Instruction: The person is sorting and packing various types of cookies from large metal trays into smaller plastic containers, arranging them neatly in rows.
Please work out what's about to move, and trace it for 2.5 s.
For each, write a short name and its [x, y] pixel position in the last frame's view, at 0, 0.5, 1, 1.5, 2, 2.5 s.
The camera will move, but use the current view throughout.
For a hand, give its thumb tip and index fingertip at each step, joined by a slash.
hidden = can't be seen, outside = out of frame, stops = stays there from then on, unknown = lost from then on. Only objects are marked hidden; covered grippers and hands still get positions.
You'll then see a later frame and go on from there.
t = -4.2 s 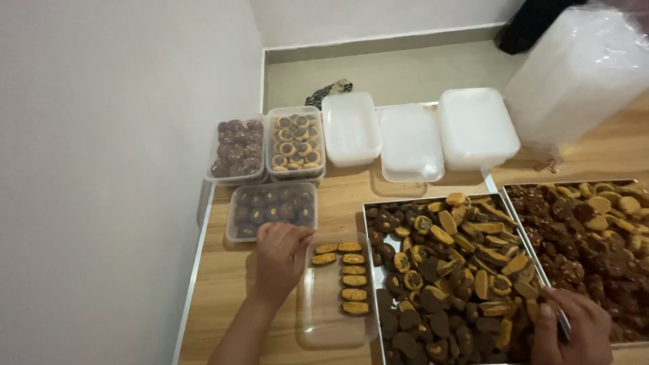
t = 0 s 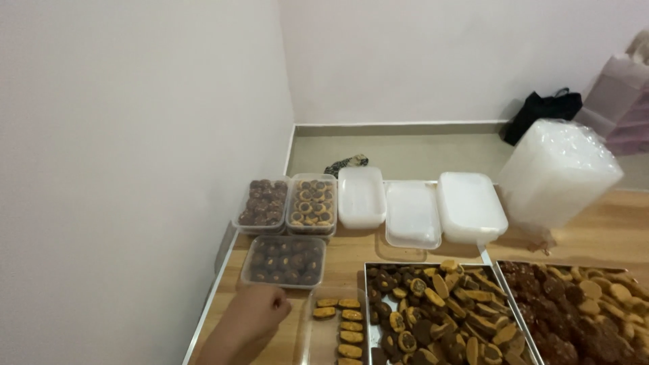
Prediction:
left hand: [284, 303]/[271, 318] [299, 318]/[301, 337] [316, 330]/[295, 341] [310, 330]/[290, 339] [307, 335]/[299, 346] [306, 336]/[301, 344]

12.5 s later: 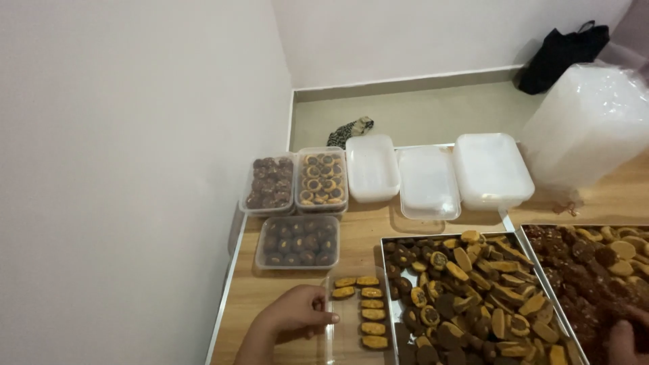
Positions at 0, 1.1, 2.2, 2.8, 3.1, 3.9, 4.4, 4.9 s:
right hand: [624, 327]/[629, 308] [625, 314]/[630, 303] [631, 318]/[637, 306] [625, 314]/[631, 304] [627, 315]/[626, 308] [633, 324]/[635, 309] [553, 290]/[552, 265] [490, 283]/[478, 258]

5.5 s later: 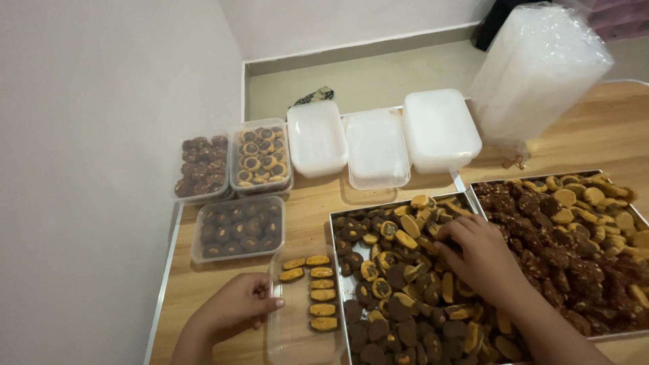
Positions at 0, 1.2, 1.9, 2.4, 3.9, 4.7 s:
oblong yellow and chocolate cookie: hidden hidden [449, 231] [451, 230] [417, 315] [305, 295]
left hand: [286, 301]/[264, 304] [287, 301]/[268, 302] [288, 304]/[267, 305] [288, 303]/[269, 305] [413, 344]/[406, 316] [306, 309]/[298, 295]
right hand: [437, 249]/[439, 241] [440, 248]/[447, 248] [447, 237]/[446, 228] [451, 238]/[445, 224] [425, 324]/[424, 312] [424, 318]/[416, 305]

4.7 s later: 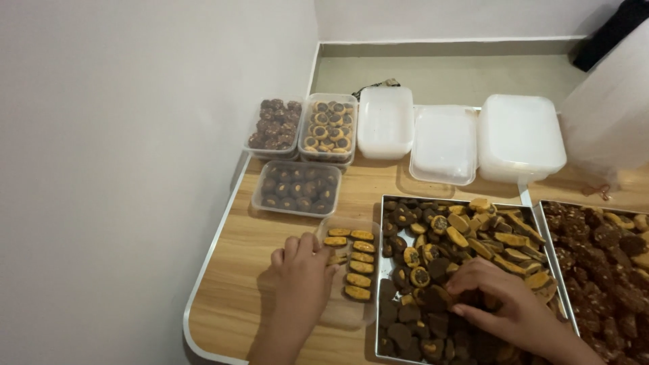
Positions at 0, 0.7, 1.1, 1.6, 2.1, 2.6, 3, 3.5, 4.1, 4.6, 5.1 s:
left hand: [336, 272]/[332, 257] [328, 263]/[333, 266] [335, 262]/[332, 262] [335, 261]/[328, 260] [333, 261]/[327, 255] [329, 258]/[333, 254] [332, 253]/[331, 251] [328, 245]/[328, 235] [323, 243]/[323, 234] [323, 247]/[323, 237] [322, 246]/[322, 240]
right hand: [453, 309]/[448, 295] [456, 305]/[449, 296] [456, 300]/[449, 292] [457, 296]/[449, 289] [457, 292]/[448, 286] [460, 289]/[451, 281] [460, 286]/[454, 279] [467, 286]/[453, 273] [457, 277]/[454, 262] [464, 270]/[457, 257] [481, 258]/[478, 235]

